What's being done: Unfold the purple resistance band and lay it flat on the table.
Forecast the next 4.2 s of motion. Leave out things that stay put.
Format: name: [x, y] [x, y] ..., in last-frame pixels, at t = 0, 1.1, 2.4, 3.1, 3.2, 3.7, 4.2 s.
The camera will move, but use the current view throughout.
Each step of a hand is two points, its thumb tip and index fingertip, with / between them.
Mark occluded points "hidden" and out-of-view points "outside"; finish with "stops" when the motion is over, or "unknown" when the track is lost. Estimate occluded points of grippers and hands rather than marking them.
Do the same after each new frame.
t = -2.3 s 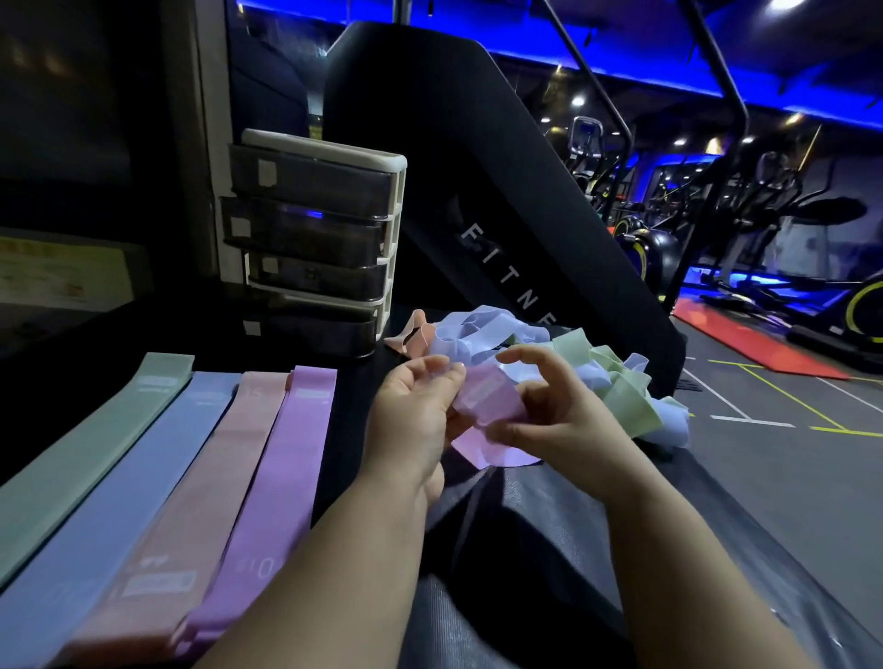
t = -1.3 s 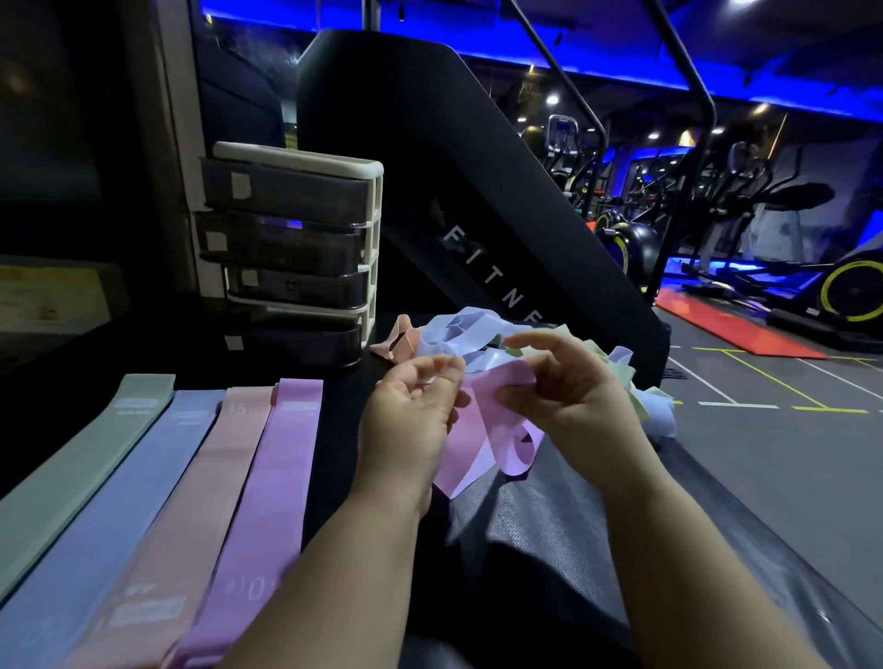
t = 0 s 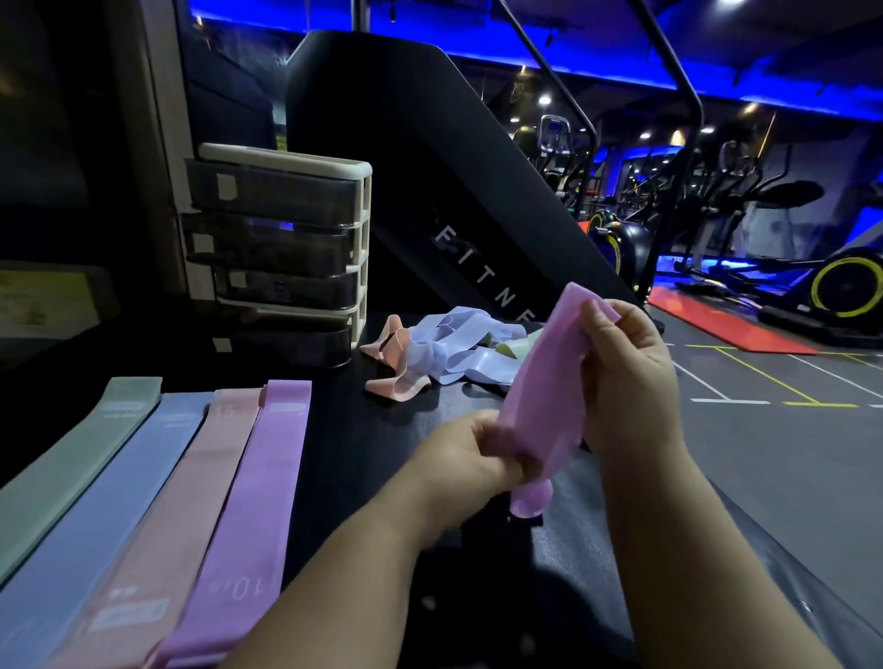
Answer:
purple resistance band: [545, 397] [504, 413] [516, 391] [531, 419] [534, 419] [538, 415] [535, 421]
left hand: [540, 472]/[541, 448] [464, 451]/[454, 449] [402, 417]/[394, 403] [420, 425]/[429, 410] [420, 436]/[416, 391] [423, 453]/[424, 440] [431, 431]/[441, 441]
right hand: [586, 307]/[587, 316] [577, 355]/[583, 355] [606, 361]/[625, 340] [614, 365]/[633, 351] [615, 366]/[632, 351] [639, 356]/[648, 354] [641, 359]/[642, 360]

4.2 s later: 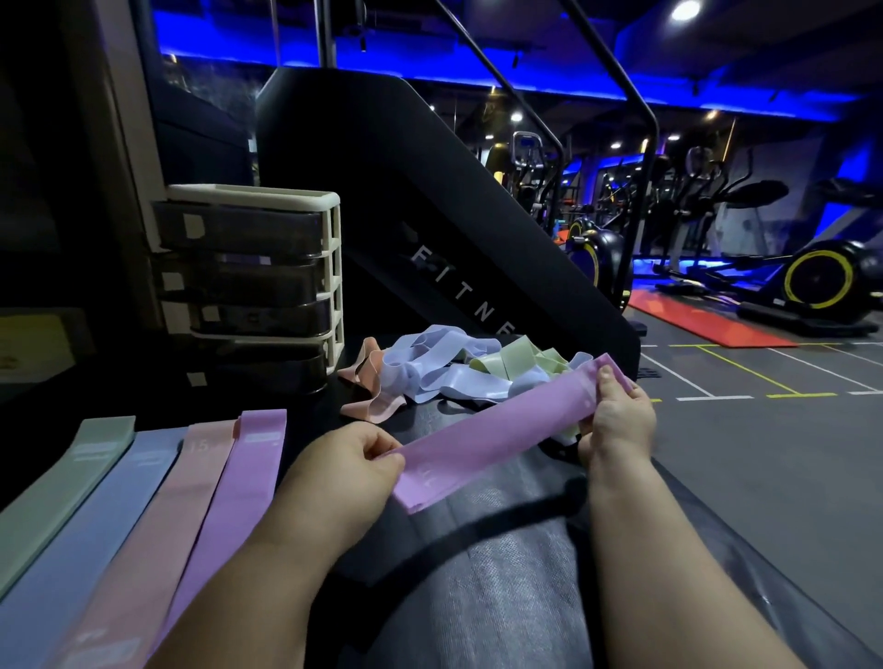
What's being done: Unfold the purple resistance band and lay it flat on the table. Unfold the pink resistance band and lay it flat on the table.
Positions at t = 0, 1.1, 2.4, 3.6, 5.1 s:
purple resistance band: [499, 435] [256, 506] [217, 531] [219, 540] [225, 536]
pink resistance band: [375, 407] [375, 407] [375, 407] [375, 407] [389, 387]
left hand: [395, 452]/[405, 462] [148, 592]/[133, 566] [167, 616]/[140, 630] [187, 621]/[135, 642] [395, 407]/[380, 405]
right hand: [601, 367]/[601, 368] [342, 403]/[326, 403] [261, 407]/[265, 412] [263, 417]/[289, 420] [435, 404]/[441, 425]

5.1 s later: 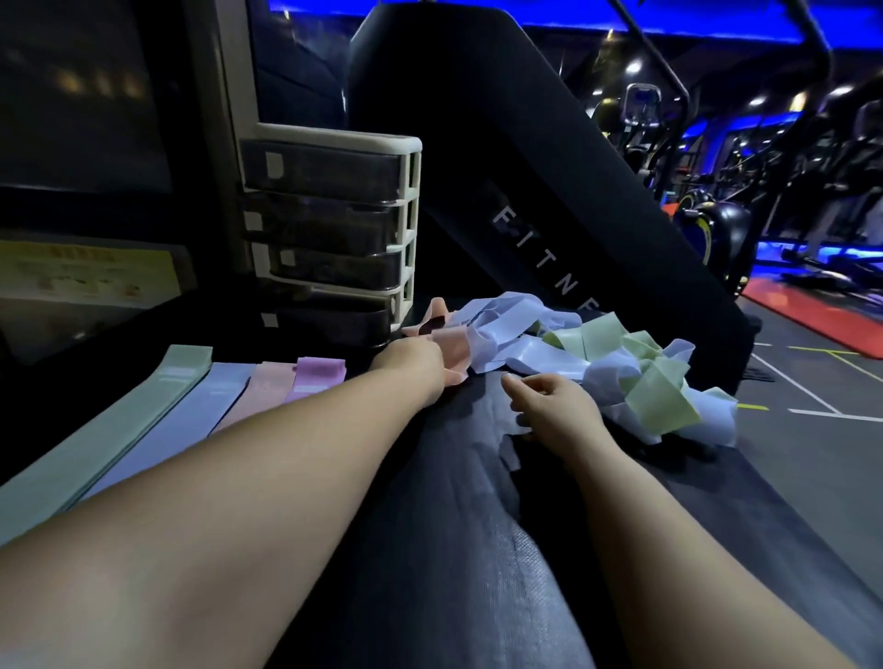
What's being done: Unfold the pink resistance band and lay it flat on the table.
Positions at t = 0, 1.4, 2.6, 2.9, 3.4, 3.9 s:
pink resistance band: [451, 350] [503, 482] [516, 451] [512, 446] [498, 449] [512, 455]
left hand: [455, 372]/[440, 368] [459, 425]/[494, 420] [470, 437]/[458, 420] [464, 443]/[460, 432] [439, 428]/[439, 404] [433, 426]/[439, 415]
right hand: [499, 375]/[503, 398] [463, 416]/[472, 385] [540, 389]/[533, 341] [554, 411]/[551, 329] [535, 400]/[534, 384] [554, 376]/[550, 374]

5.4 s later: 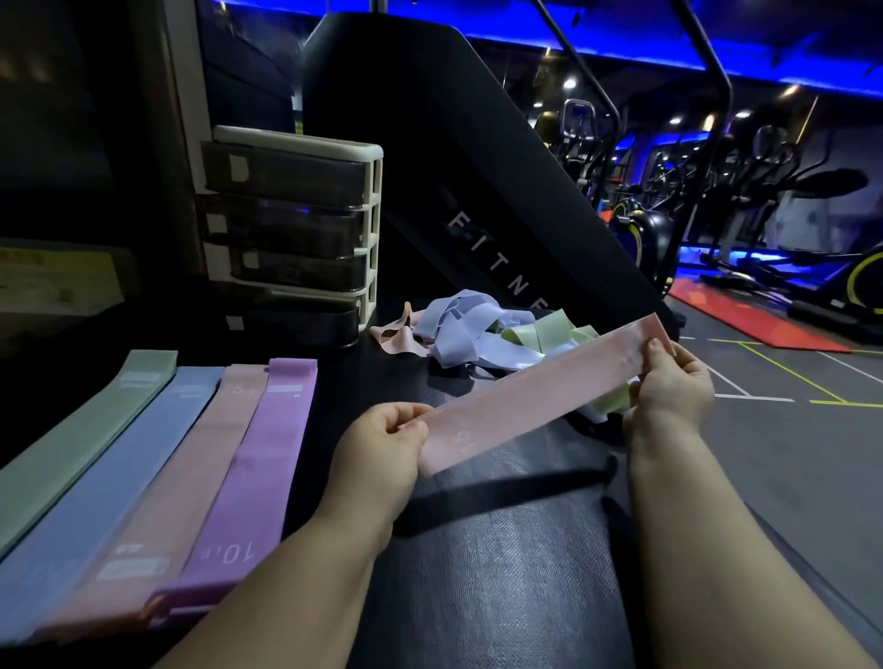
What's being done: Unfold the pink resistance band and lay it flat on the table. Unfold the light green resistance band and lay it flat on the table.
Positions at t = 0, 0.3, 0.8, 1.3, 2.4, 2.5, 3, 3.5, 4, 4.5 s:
pink resistance band: [535, 395] [535, 417] [355, 435] [242, 449] [221, 476] [222, 475] [216, 474] [199, 459] stops
light green resistance band: [606, 377] [606, 377] [606, 377] [606, 377] [606, 377] [606, 377] [606, 377] [606, 377] [596, 371] [587, 365]
left hand: [418, 423]/[435, 412] [433, 458]/[447, 460] [200, 501]/[196, 535] [65, 530]/[38, 539] [68, 552]/[56, 554] [71, 551]/[62, 550] [68, 533]/[67, 532] [208, 464]/[176, 468] [512, 436]/[489, 425] [505, 402]/[489, 398]
right hand: [652, 339]/[656, 343] [643, 339]/[646, 347] [455, 314]/[460, 340] [311, 342]/[316, 349] [246, 363]/[265, 363] [250, 361]/[269, 363] [253, 357]/[270, 351] [318, 370]/[345, 370] [557, 383]/[576, 378] [548, 389]/[585, 364]

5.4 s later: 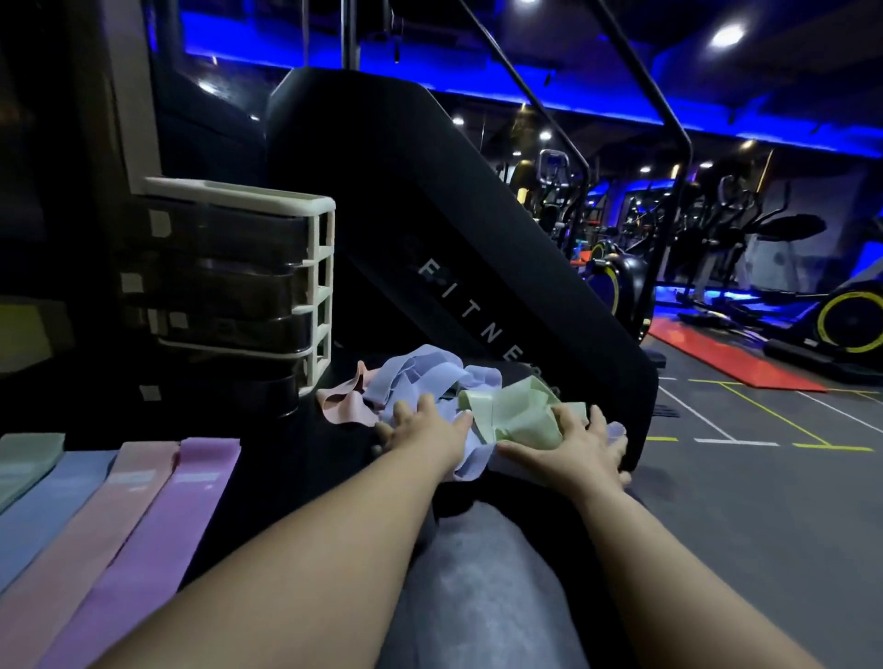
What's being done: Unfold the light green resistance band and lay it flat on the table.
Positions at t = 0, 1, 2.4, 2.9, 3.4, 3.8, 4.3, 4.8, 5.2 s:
light green resistance band: [528, 415] [412, 467] outside hidden hidden hidden hidden hidden hidden
tangled bunch of blue and green bands: [462, 403] [416, 404] [360, 574] [392, 649] stops
left hand: [465, 407]/[425, 399] [409, 437]/[412, 447] [450, 622]/[461, 577] [537, 559]/[533, 537] [562, 637]/[537, 634] [530, 632]/[507, 614] outside/[570, 640] outside/[597, 668] outside
right hand: [495, 443]/[545, 410] [434, 469]/[455, 431] [503, 599]/[550, 595] [558, 538]/[554, 561] [547, 598]/[517, 636] outside/[529, 611] [584, 668]/[595, 658] [621, 624]/[618, 639] [701, 553]/[683, 568]

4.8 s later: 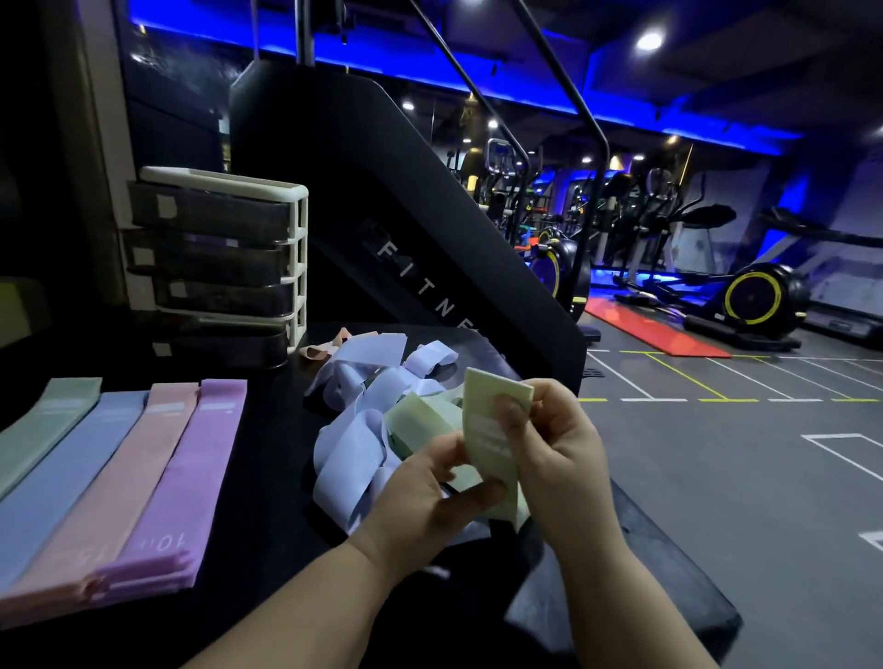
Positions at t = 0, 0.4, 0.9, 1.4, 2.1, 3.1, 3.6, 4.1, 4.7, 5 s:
light green resistance band: [494, 441] [511, 454] [527, 449] [519, 446] [580, 413] [553, 425] [529, 433] [527, 421] [432, 428] [337, 433]
left hand: [505, 487]/[499, 454] [496, 496]/[493, 476] [508, 482]/[503, 478] [517, 419]/[528, 423] [565, 459]/[567, 436] [495, 490]/[480, 480] [438, 420]/[432, 417] [440, 439]/[434, 403] [300, 428]/[297, 424] [170, 470]/[163, 464]
right hand: [499, 400]/[500, 412] [545, 380]/[535, 386] [591, 373]/[578, 374] [512, 418]/[517, 392] [594, 371]/[586, 353] [590, 371]/[598, 360] [578, 383]/[589, 375] [585, 385]/[597, 379] [530, 387]/[546, 389] [460, 383]/[463, 370]

